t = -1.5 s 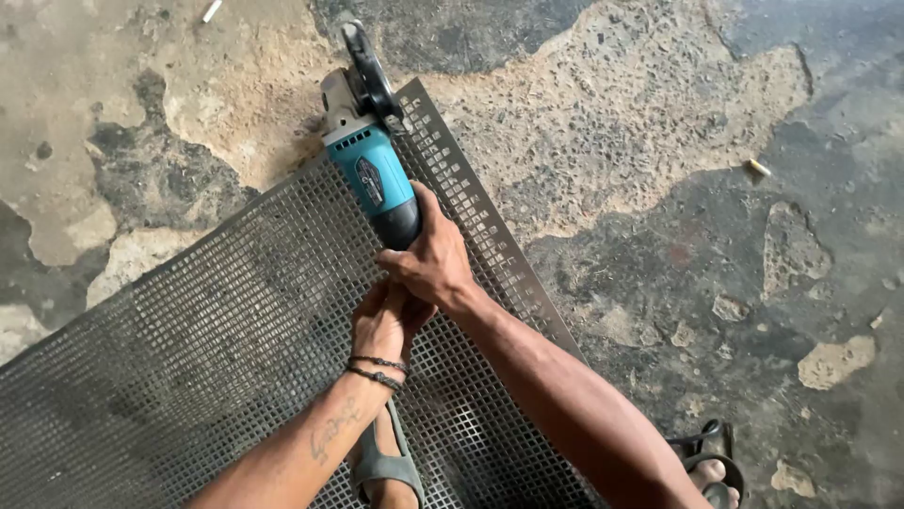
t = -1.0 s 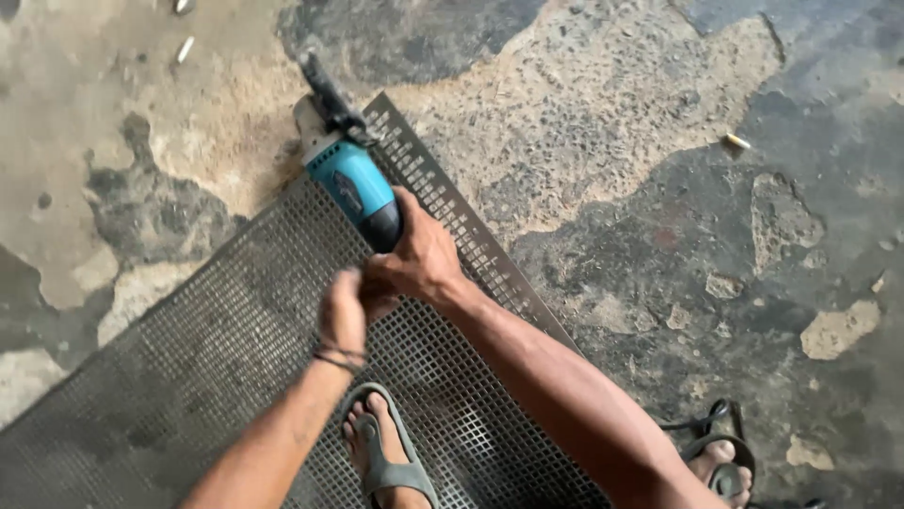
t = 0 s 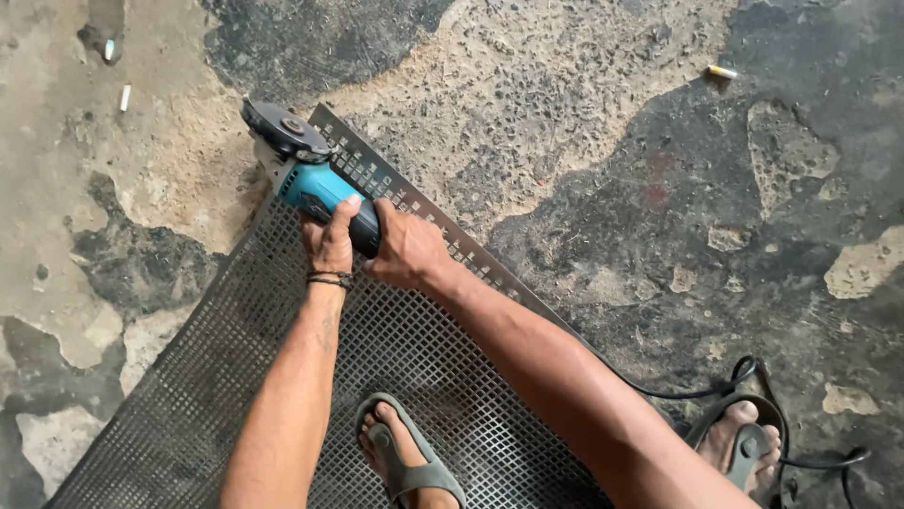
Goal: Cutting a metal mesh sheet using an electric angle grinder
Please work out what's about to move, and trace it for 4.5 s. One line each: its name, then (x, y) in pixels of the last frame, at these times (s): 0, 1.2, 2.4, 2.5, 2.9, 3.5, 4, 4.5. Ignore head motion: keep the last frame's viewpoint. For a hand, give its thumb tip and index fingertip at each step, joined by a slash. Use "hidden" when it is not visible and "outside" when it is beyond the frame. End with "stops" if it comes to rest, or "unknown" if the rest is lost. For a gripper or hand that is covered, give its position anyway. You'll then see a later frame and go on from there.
right hand: (358, 266)/(378, 218) (361, 256)/(379, 217) stops

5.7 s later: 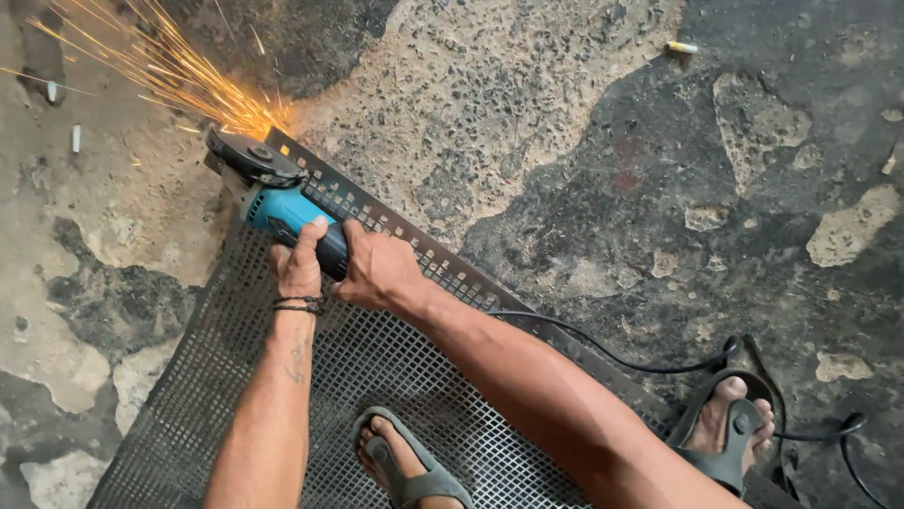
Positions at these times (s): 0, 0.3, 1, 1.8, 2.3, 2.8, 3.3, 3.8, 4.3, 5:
teal and black angle grinder: (277, 205) (282, 209) (296, 213) (316, 223) (326, 231) (337, 238) (344, 240) (350, 244) (356, 250) (360, 252)
left hand: (326, 214)/(299, 219) (333, 213)/(309, 217) (347, 227)/(321, 237) (367, 234)/(333, 235) (376, 241)/(344, 238) (385, 251)/(350, 254) (395, 248)/(362, 243) (399, 259)/(365, 255) (407, 266)/(374, 257) (406, 268)/(375, 260)
right hand: (333, 280)/(351, 245) (338, 284)/(356, 247) (356, 292)/(370, 255) (369, 303)/(386, 262) (377, 313)/(394, 268) (386, 317)/(404, 271) (395, 322)/(409, 275) (398, 323)/(415, 278) (405, 331)/(422, 283) (406, 333)/(425, 282)

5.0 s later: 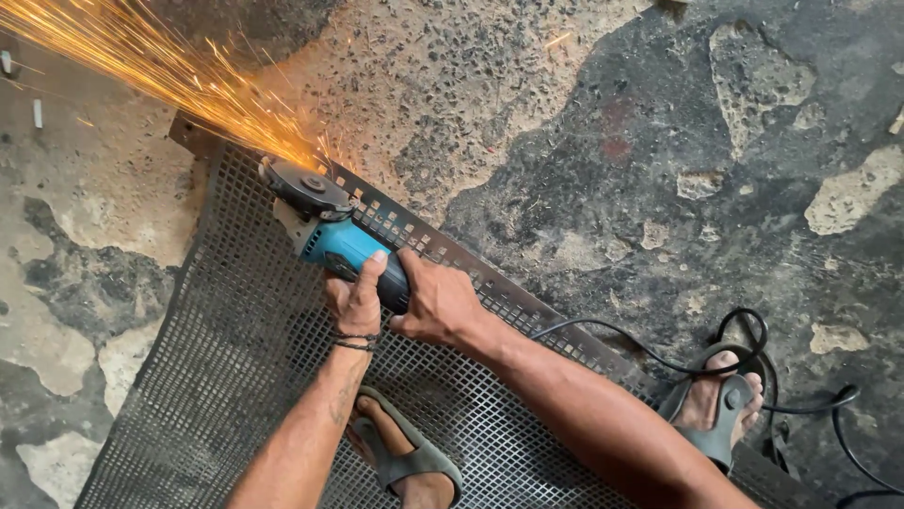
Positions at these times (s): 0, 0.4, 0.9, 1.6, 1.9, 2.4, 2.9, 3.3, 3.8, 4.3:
teal and black angle grinder: (333, 238) (344, 245) (353, 249) (367, 256) (374, 261) (381, 267) (385, 272) (320, 267) (461, 166) (801, 128)
left hand: (383, 254)/(352, 246) (393, 261)/(365, 253) (404, 267)/(373, 259) (414, 280)/(385, 271) (421, 283)/(391, 275) (431, 285)/(400, 273) (441, 287)/(408, 280) (409, 273)/(356, 265) (413, 349)/(372, 313) (522, 333)/(497, 281)
right hand: (382, 321)/(403, 268) (391, 322)/(410, 271) (401, 331)/(417, 278) (418, 340)/(430, 287) (424, 343)/(436, 287) (430, 351)/(446, 297) (437, 356)/(450, 300) (424, 363)/(430, 284) (551, 309)/(519, 212) (746, 425)/(751, 426)

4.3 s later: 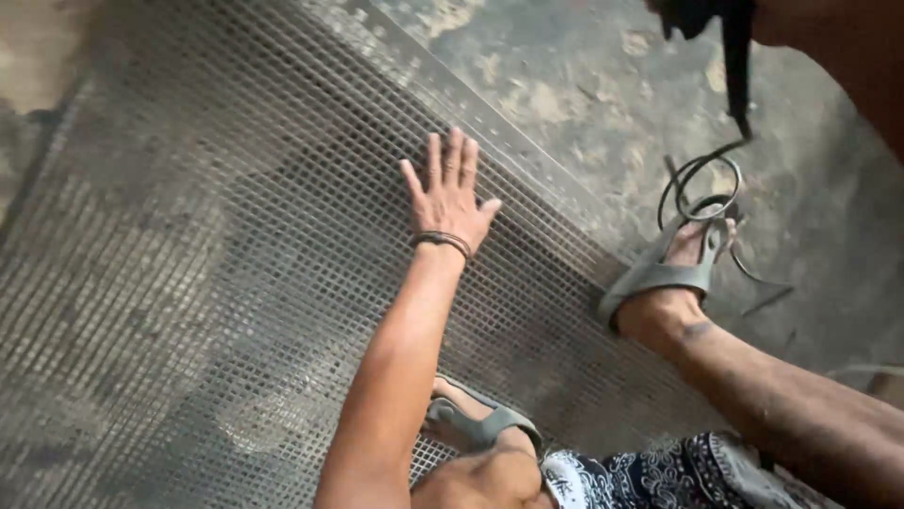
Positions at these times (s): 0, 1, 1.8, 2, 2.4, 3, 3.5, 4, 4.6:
teal and black angle grinder: (699, 14) (416, 102) (344, 109) (341, 108) (337, 103) (337, 101) (335, 103) (338, 104) (343, 106)
left hand: (497, 201)/(470, 143) (409, 183)/(376, 149) (396, 120)/(351, 140) (393, 122)/(337, 140) (386, 120)/(333, 133) (382, 117)/(334, 129) (377, 118)/(325, 146) (381, 119)/(336, 155) (388, 117)/(342, 153)
right hand: (676, 289)/(679, 289) (465, 206)/(457, 132) (415, 198)/(411, 149) (411, 194)/(409, 148) (413, 192)/(408, 146) (407, 193)/(407, 148) (408, 190)/(409, 148) (410, 189)/(409, 152) (421, 187)/(416, 149)

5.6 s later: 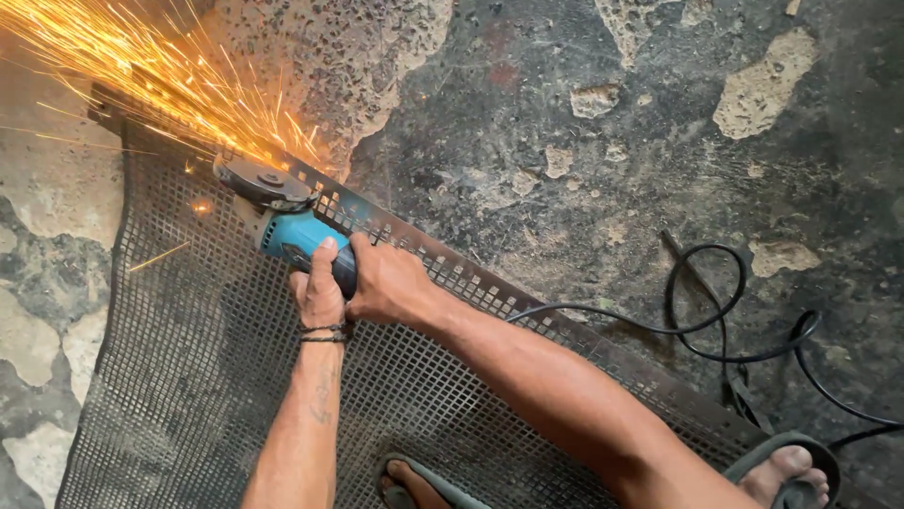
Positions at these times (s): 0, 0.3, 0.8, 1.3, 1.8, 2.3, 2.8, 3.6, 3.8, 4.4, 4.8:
teal and black angle grinder: (290, 229) (294, 231) (303, 236) (313, 241) (321, 238) (308, 247) (313, 243) (322, 246) (327, 249) (340, 253) (348, 258)
left hand: (335, 233)/(322, 258) (338, 232)/(325, 256) (349, 237)/(334, 258) (360, 235)/(347, 258) (378, 233)/(354, 249) (355, 252)/(338, 262) (354, 249)/(338, 252) (366, 250)/(349, 263) (371, 250)/(352, 263) (382, 263)/(362, 268) (392, 264)/(373, 267)
right hand: (344, 301)/(361, 260) (343, 304)/(362, 261) (357, 310)/(372, 264) (367, 313)/(378, 268) (380, 312)/(390, 265) (361, 316)/(378, 270) (367, 316)/(377, 270) (374, 321)/(390, 274) (380, 322)/(395, 273) (394, 329)/(403, 280) (405, 332)/(412, 281)

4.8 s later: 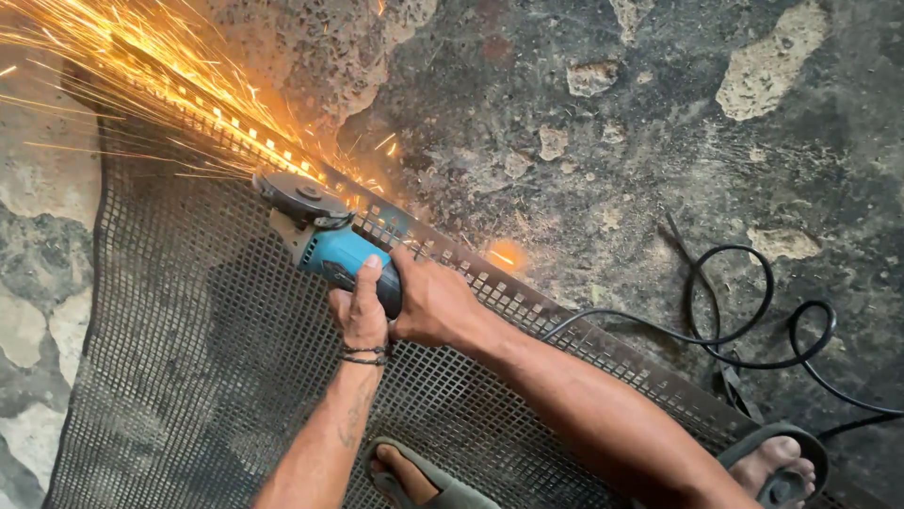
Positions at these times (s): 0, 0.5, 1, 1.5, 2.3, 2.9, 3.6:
teal and black angle grinder: (332, 246) (341, 252) (352, 257) (365, 264) (386, 276) (397, 281) (413, 292)
left hand: (377, 253)/(359, 255) (388, 259)/(366, 264) (399, 268)/(375, 270) (412, 271)/(385, 277) (434, 290)/(407, 289) (444, 293)/(417, 291) (457, 306)/(427, 299)
right hand: (389, 323)/(398, 271) (395, 325)/(405, 276) (408, 333)/(414, 278) (416, 345)/(423, 290) (442, 358)/(448, 298) (450, 361)/(456, 306) (468, 372)/(474, 321)

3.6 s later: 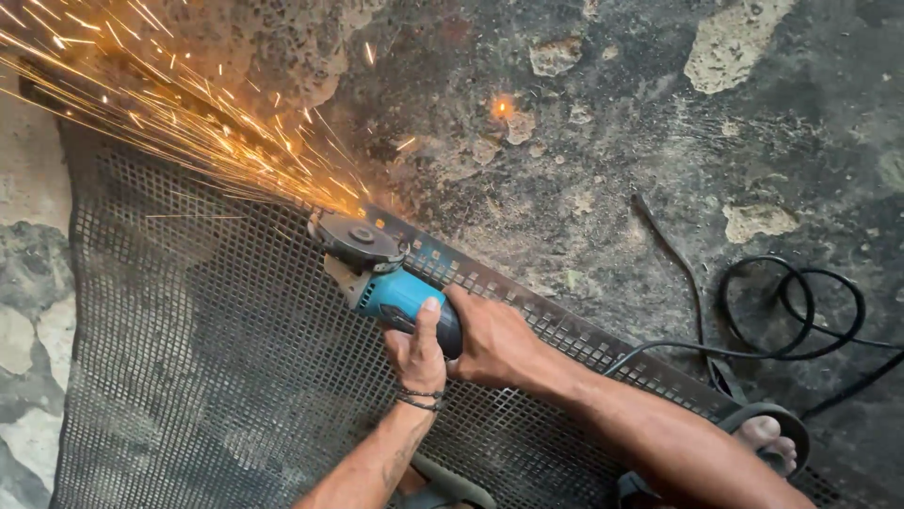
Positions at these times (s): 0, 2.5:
teal and black angle grinder: (388, 288) outside
left hand: (433, 300)/(405, 295) outside
right hand: (445, 367)/(451, 315) outside/(642, 454)

